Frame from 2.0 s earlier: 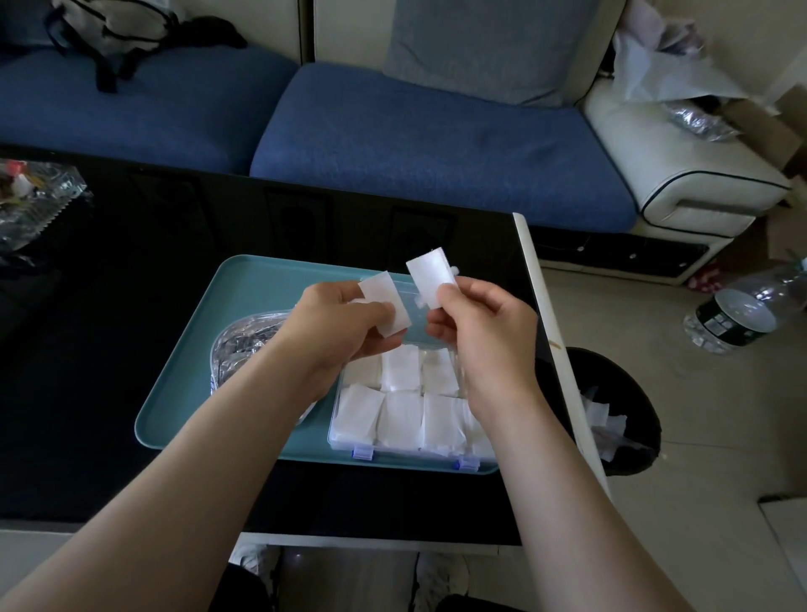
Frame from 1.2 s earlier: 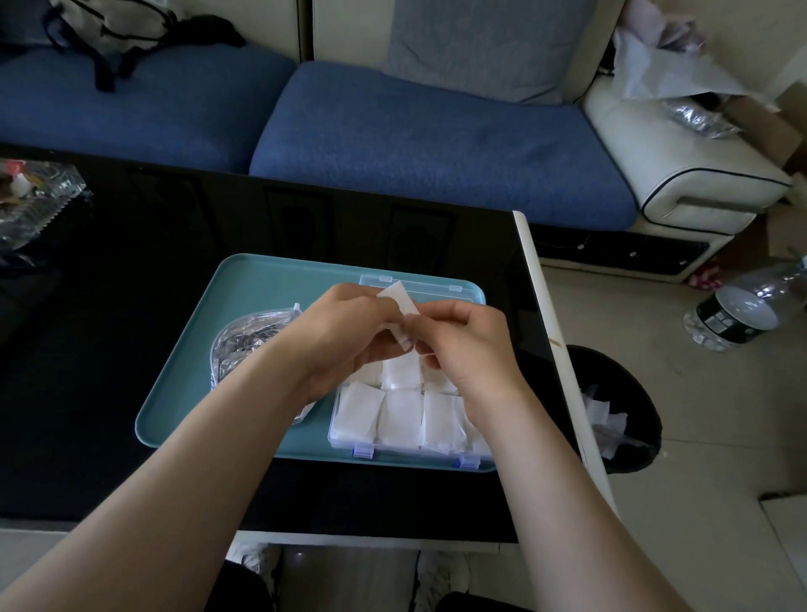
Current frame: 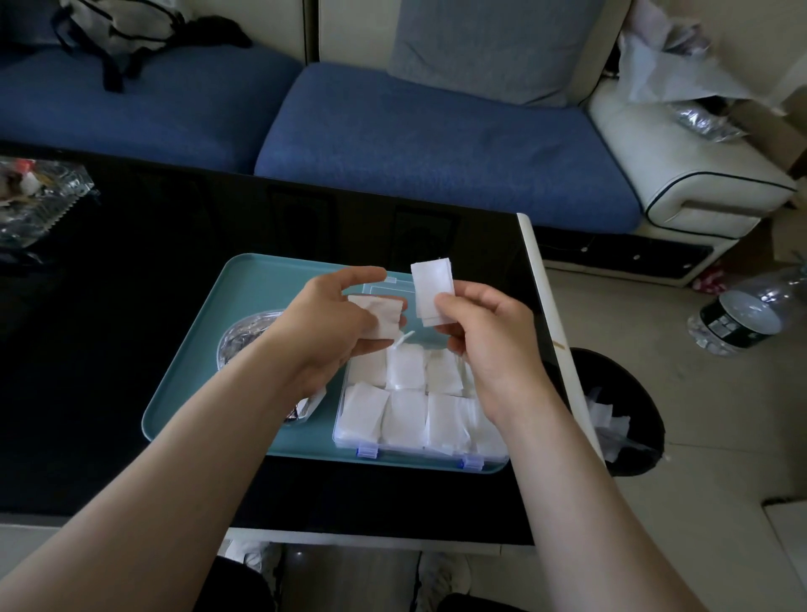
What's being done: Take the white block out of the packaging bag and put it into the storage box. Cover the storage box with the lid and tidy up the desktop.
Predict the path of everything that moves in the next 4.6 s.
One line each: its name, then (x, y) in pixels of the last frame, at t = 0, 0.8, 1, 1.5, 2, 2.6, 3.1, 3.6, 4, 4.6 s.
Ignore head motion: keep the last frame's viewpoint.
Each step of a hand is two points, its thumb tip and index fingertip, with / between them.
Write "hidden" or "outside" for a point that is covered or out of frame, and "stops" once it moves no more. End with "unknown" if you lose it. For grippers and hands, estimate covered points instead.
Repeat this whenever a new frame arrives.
stack of white pads: (381, 315) (405, 314) (379, 300) (350, 298) (378, 318) (434, 318) (439, 368) stops
single white pad: (400, 339) (400, 339) (400, 339) (383, 340) (382, 326) hidden hidden hidden hidden hidden
left hand: (377, 330)/(387, 282) (393, 310)/(410, 301) (367, 303)/(375, 278) (333, 300)/(345, 278) (354, 307)/(379, 302) (382, 330)/(391, 311) (415, 416)/(423, 372) (373, 340)/(373, 322) (358, 340)/(366, 334) (367, 272)/(381, 276)
right hand: (441, 295)/(440, 281) (413, 307)/(425, 285) (437, 293)/(433, 279) (402, 336)/(385, 334) (385, 310)/(388, 284) (442, 304)/(441, 290) (443, 363)/(452, 337) (463, 344)/(463, 314) (501, 349)/(506, 323) (513, 339)/(500, 305)

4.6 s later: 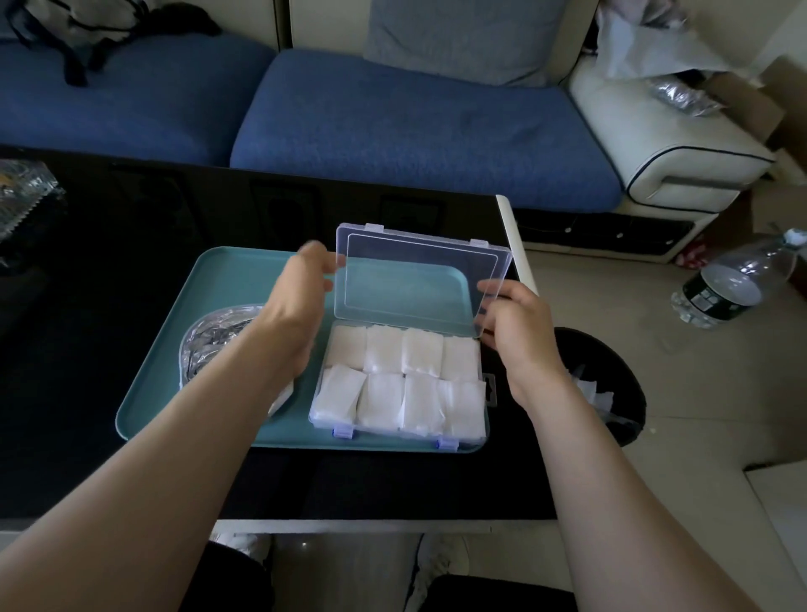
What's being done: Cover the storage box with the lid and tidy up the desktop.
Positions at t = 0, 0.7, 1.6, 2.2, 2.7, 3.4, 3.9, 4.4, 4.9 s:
left hand: (336, 259)/(353, 263) (335, 371)/(321, 385) (332, 424)/(307, 395) (339, 421)/(335, 364) (347, 420)/(338, 374) (351, 430)/(339, 395) (361, 422)/(334, 397) (327, 422)/(326, 399) (372, 432)/(336, 394)
right hand: (488, 320)/(474, 286) (467, 451)/(470, 363) (463, 428)/(457, 375) (453, 431)/(458, 390) (418, 436)/(453, 414) (438, 427)/(445, 386) (457, 439)/(455, 385) (437, 426)/(447, 377) (426, 426)/(447, 388)

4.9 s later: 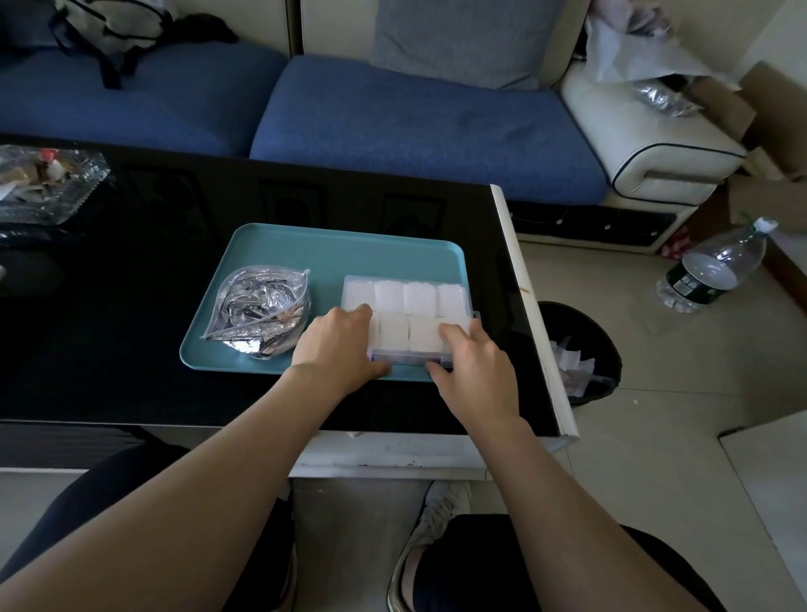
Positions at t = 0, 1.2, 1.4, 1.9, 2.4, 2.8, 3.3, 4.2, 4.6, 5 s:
clear plastic storage box with blue latches: (406, 318) (402, 304) (399, 299) (372, 257) (414, 276) stops
silver foil packaging bag: (260, 309) (260, 309) (260, 309) (238, 301) (301, 205) (360, 248) (388, 284) (392, 240) (404, 248) (419, 238)
left hand: (386, 364)/(357, 332) (376, 338)/(349, 319) (384, 330)/(345, 311) (311, 305)/(289, 282) (306, 218)/(302, 225) (333, 200)/(341, 211) (350, 246)/(345, 261) (370, 287)/(354, 238) (371, 286)/(359, 230) (376, 228)/(360, 263)
right hand: (430, 360)/(446, 331) (435, 341)/(439, 312) (432, 333)/(437, 305) (406, 299)/(418, 287) (402, 252)/(398, 242) (389, 232)/(384, 240) (471, 254)/(460, 256) (460, 281)/(450, 271) (489, 278)/(467, 262) (446, 256)/(463, 259)

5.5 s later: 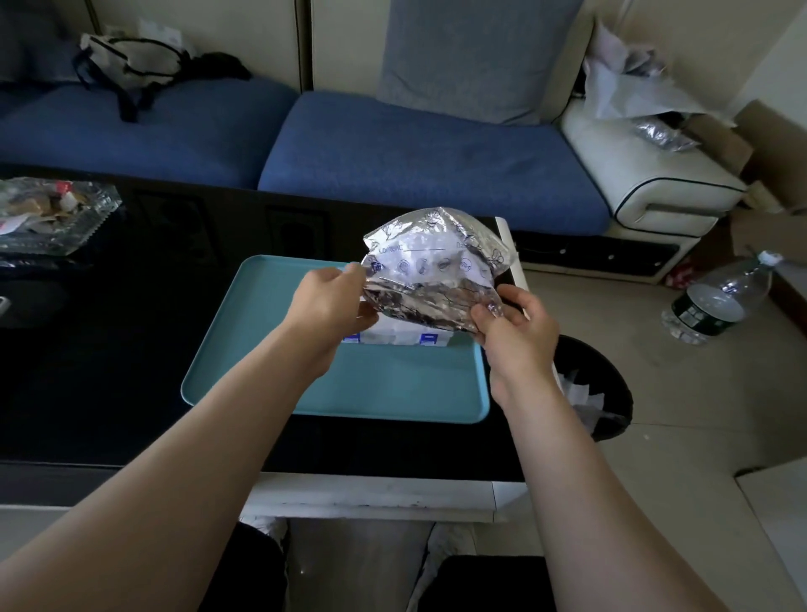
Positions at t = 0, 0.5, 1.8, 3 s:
clear plastic storage box with blue latches: (396, 332) hidden hidden (385, 301)
silver foil packaging bag: (434, 271) (415, 308) (393, 279) (402, 231)
left hand: (361, 280)/(368, 294) (368, 307)/(369, 293) (308, 256)/(317, 306) (393, 319)/(396, 292)
right hand: (471, 315)/(494, 292) (473, 291)/(453, 302) (467, 282)/(462, 316) (434, 250)/(453, 247)

